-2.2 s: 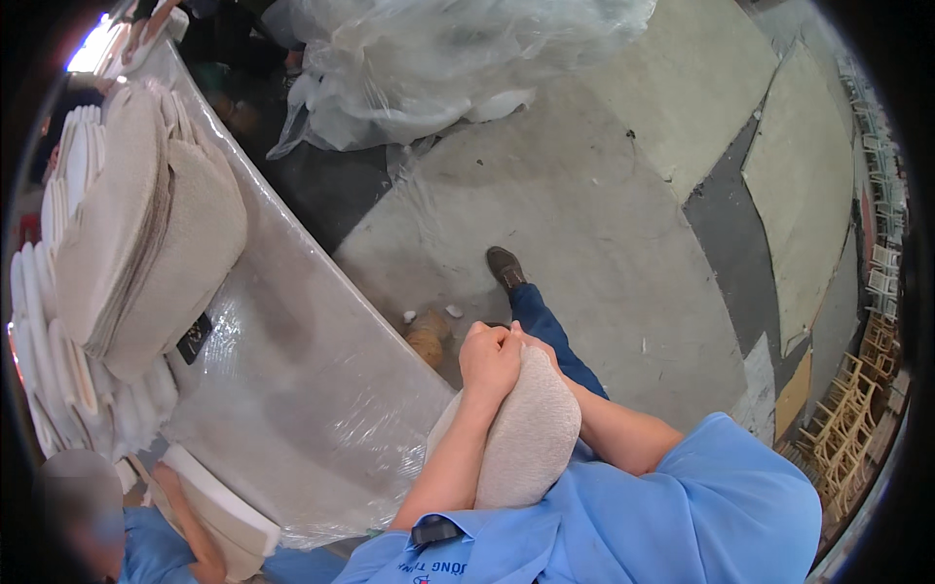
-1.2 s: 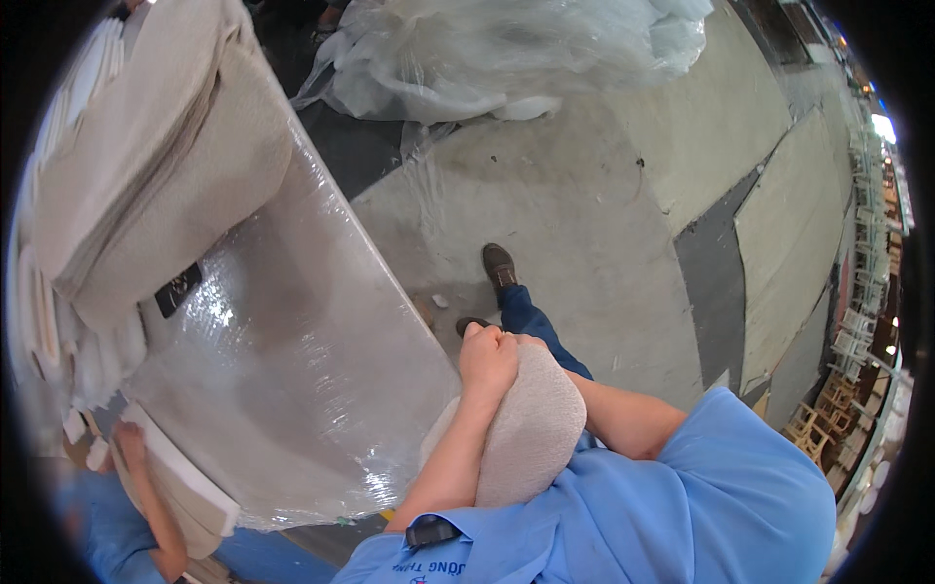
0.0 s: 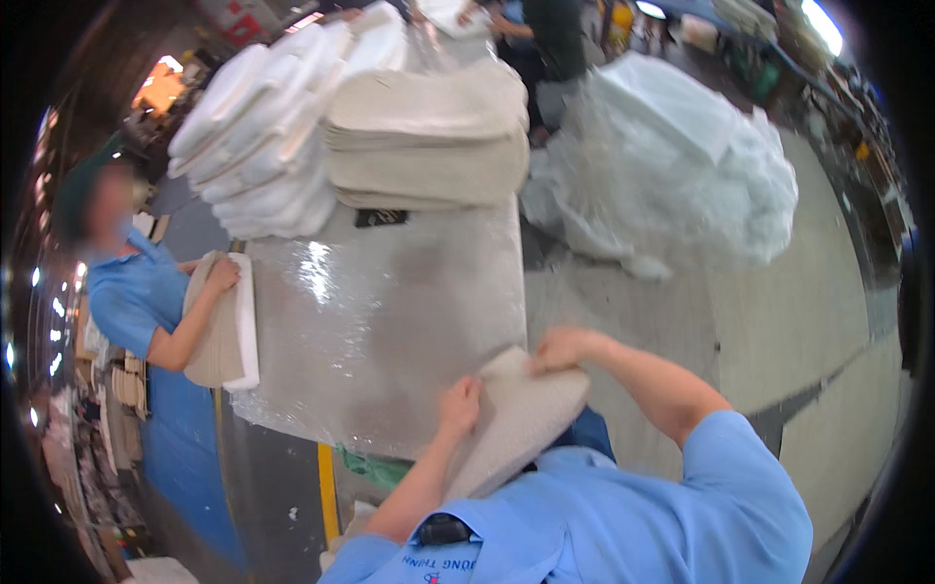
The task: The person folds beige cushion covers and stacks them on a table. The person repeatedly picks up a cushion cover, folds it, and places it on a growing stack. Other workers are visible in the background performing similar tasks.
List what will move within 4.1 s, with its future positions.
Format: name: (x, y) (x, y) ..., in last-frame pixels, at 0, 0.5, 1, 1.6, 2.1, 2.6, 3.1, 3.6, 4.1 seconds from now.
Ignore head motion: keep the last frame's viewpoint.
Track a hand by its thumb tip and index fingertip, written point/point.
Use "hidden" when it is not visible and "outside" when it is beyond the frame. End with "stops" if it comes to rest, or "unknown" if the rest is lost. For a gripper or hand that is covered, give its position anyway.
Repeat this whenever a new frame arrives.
beige padded cushion cover: (507, 422) (488, 399) (499, 403) (476, 412) (472, 414) (467, 414) (467, 410) (465, 401) (469, 391)
left hand: (477, 382)/(474, 392) (450, 402)/(448, 406) (443, 400)/(449, 415) (433, 446)/(433, 452) (422, 456)/(429, 468) (406, 467)/(406, 470) (410, 443)/(411, 446) (423, 453)/(440, 449) (403, 462)/(420, 456)
right hand: (523, 365)/(540, 364) (470, 356)/(480, 348) (465, 359)/(475, 353) (444, 358)/(451, 353) (448, 364)/(453, 358) (475, 363)/(480, 346) (472, 360)/(476, 349) (459, 280)/(463, 286) (497, 289)/(500, 295)

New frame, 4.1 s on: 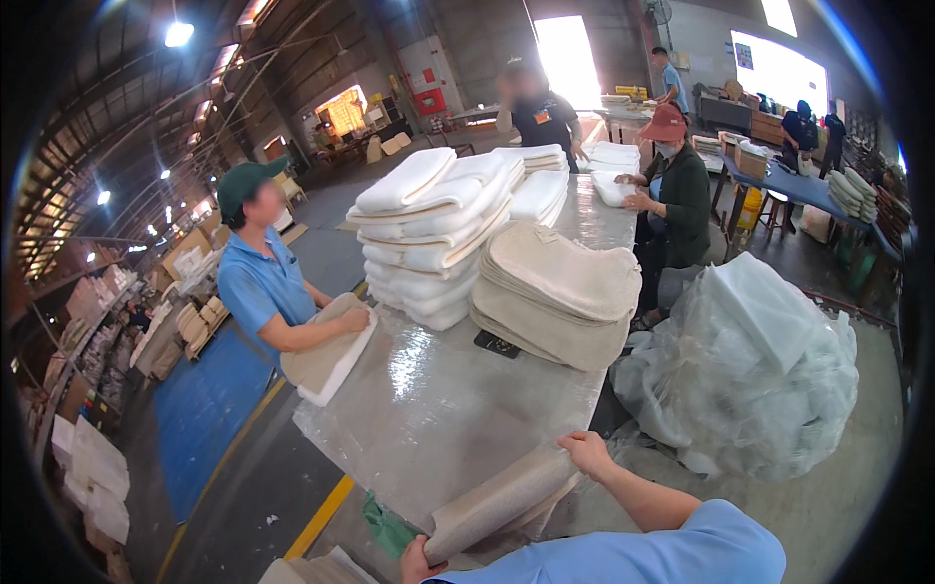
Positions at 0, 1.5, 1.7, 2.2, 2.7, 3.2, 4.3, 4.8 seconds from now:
beige padded cushion cover: (501, 504) (495, 512) (499, 509) (508, 515) (513, 523) (517, 525) (504, 515) (505, 521)
left hand: (419, 530)/(433, 534) (466, 542)/(457, 530) (491, 538)/(485, 524) (494, 521)/(492, 506) (492, 502)/(476, 494) (487, 497)/(477, 504) (470, 482)/(464, 489) (454, 500)/(451, 513)
right hand: (559, 438)/(560, 444) (544, 460)/(549, 462) (540, 470)/(545, 469) (517, 499)/(522, 484) (510, 490)/(503, 471) (507, 491)/(510, 482) (479, 478)/(487, 475) (497, 485)/(503, 484)

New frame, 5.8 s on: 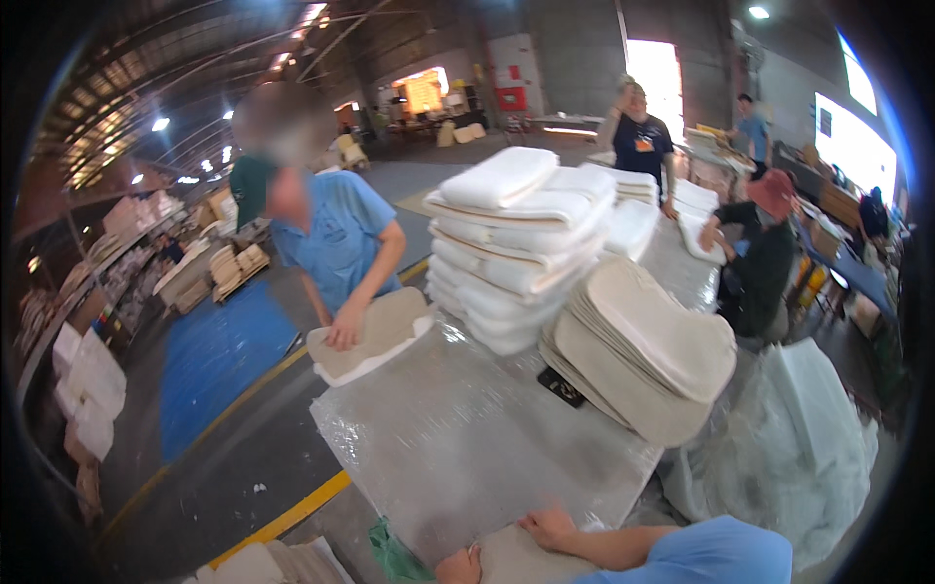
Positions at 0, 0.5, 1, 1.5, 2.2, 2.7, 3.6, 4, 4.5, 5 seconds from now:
beige padded cushion cover: (519, 562) (506, 539) (520, 562) (524, 578) (531, 574) (523, 578) (523, 560) (522, 572) (496, 580) (497, 583)
left hand: (483, 547)/(474, 553) (483, 539)/(476, 537) (467, 563)/(459, 558) (461, 556)/(450, 565) (454, 583)/(444, 583) (440, 583)/outside (420, 542)/(429, 525) (419, 576)/(433, 569) (413, 571)/(428, 576) (485, 567)/(478, 547)
right hand: (521, 520)/(530, 521) (525, 524)/(531, 516) (533, 530)/(541, 528) (529, 532)/(534, 527) (579, 550)/(611, 538) (577, 540)/(601, 535) (639, 519)/(623, 514) (609, 534)/(614, 521) (596, 551)/(598, 548) (590, 563)/(597, 559)

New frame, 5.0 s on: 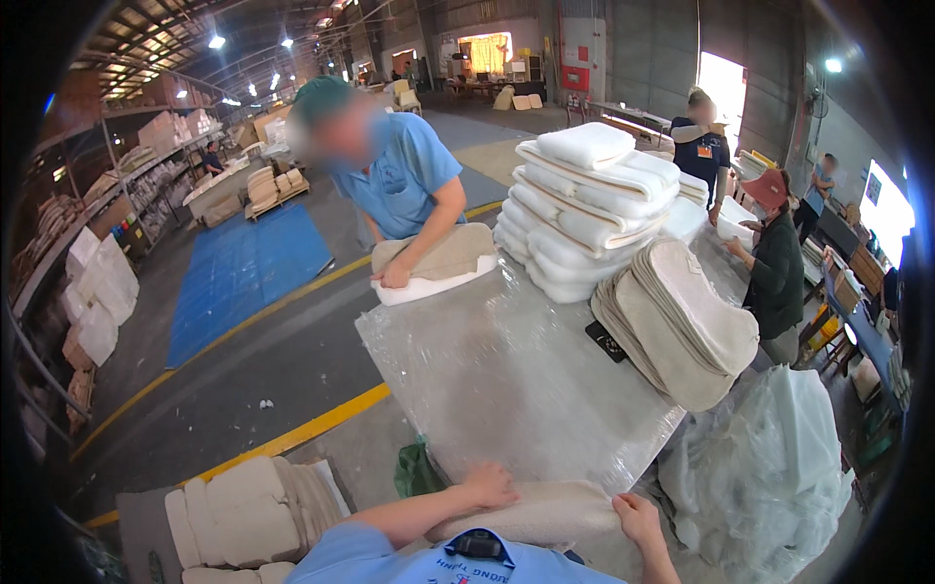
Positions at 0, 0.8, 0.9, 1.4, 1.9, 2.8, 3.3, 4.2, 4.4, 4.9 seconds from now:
beige padded cushion cover: (526, 514) (533, 522) (533, 522) (545, 517) (542, 517) (533, 525) (534, 514) stops
left hand: (516, 496)/(510, 477) (537, 483)/(530, 479) (535, 485)/(526, 481) (546, 486)/(536, 486) (536, 478)/(525, 480) (503, 484)/(487, 490) (458, 482)/(451, 474) (457, 500)/(463, 500) (453, 493)/(459, 499) (457, 492)/(468, 501)
right hand: (617, 500)/(620, 500) (567, 495)/(575, 481) (561, 498)/(569, 494) (576, 488)/(575, 492) (568, 474)/(563, 484) (563, 477)/(565, 484) (593, 477)/(588, 474) (643, 493)/(609, 510) (644, 488)/(616, 502) (661, 489)/(633, 499)

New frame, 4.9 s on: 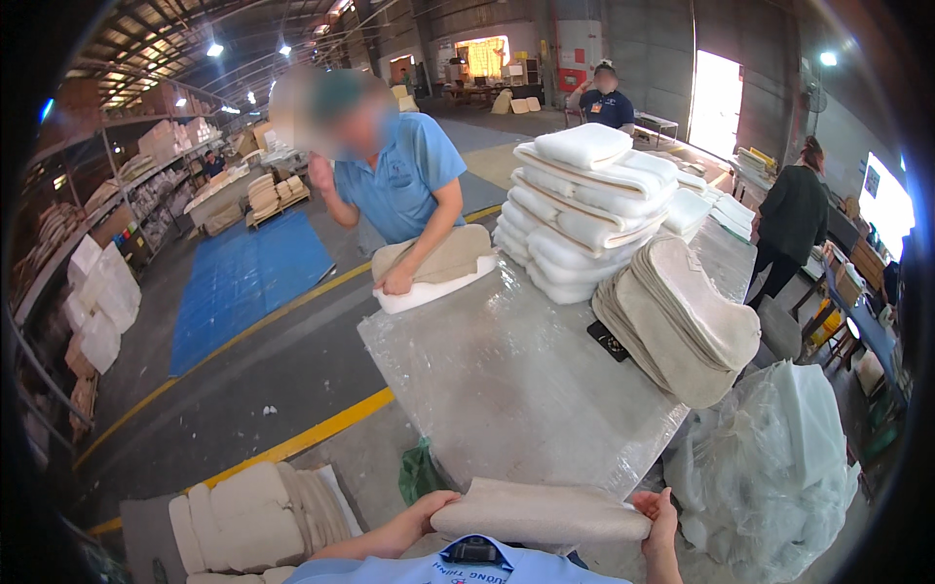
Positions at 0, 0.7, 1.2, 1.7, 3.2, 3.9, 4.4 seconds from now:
left hand: (462, 493)/(473, 502) (471, 505)/(470, 513) (470, 499)/(475, 509) (463, 502)/(472, 512) (471, 499)/(474, 507) (465, 456)/(475, 461) (464, 473)/(477, 474)
right hand: (668, 486)/(639, 497) (625, 510)/(621, 514) (628, 509)/(623, 512) (635, 508)/(630, 509) (623, 512)/(614, 520) (623, 506)/(632, 504) (644, 511)/(652, 500)

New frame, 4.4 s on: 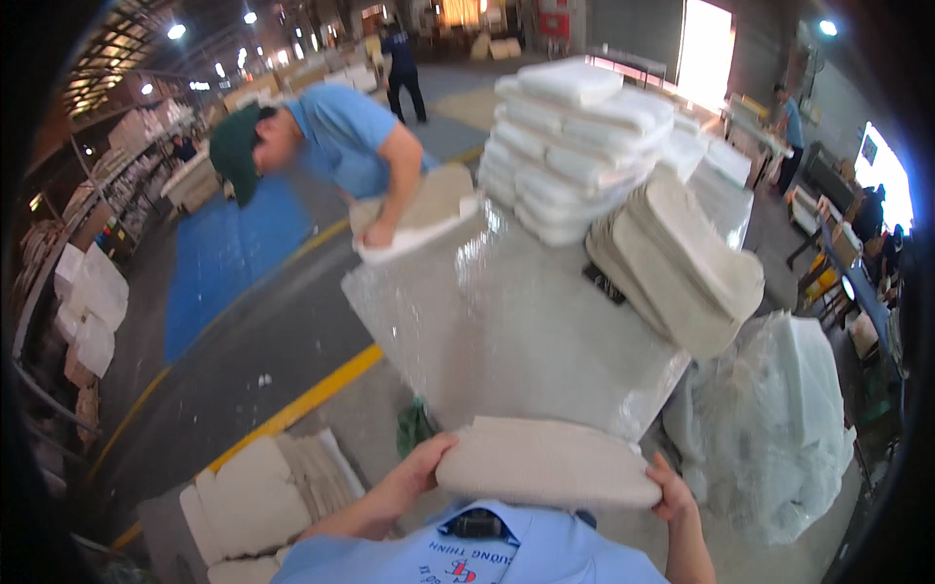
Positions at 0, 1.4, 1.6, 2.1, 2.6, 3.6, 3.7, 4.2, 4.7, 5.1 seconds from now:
beige padded cushion cover: (546, 463) (541, 477) (551, 473) (547, 470) (557, 498) (554, 493) (552, 494) (540, 517) (531, 536) (539, 547)
left hand: (459, 436)/(473, 434) (456, 442)/(447, 444) (534, 443)/(534, 437) (615, 446)/(610, 451) (612, 484)/(612, 486) (598, 507)/(586, 502) (595, 509)/(585, 504) (601, 529)/(587, 526) stops
right hand: (647, 468)/(653, 455) (638, 464)/(610, 468) (615, 480)/(601, 475) (609, 479)/(603, 473) (610, 505)/(608, 496) (605, 501)/(601, 500) (605, 504)/(600, 502) (591, 531)/(584, 515) (585, 528)/(576, 527) (591, 528)/(581, 530)

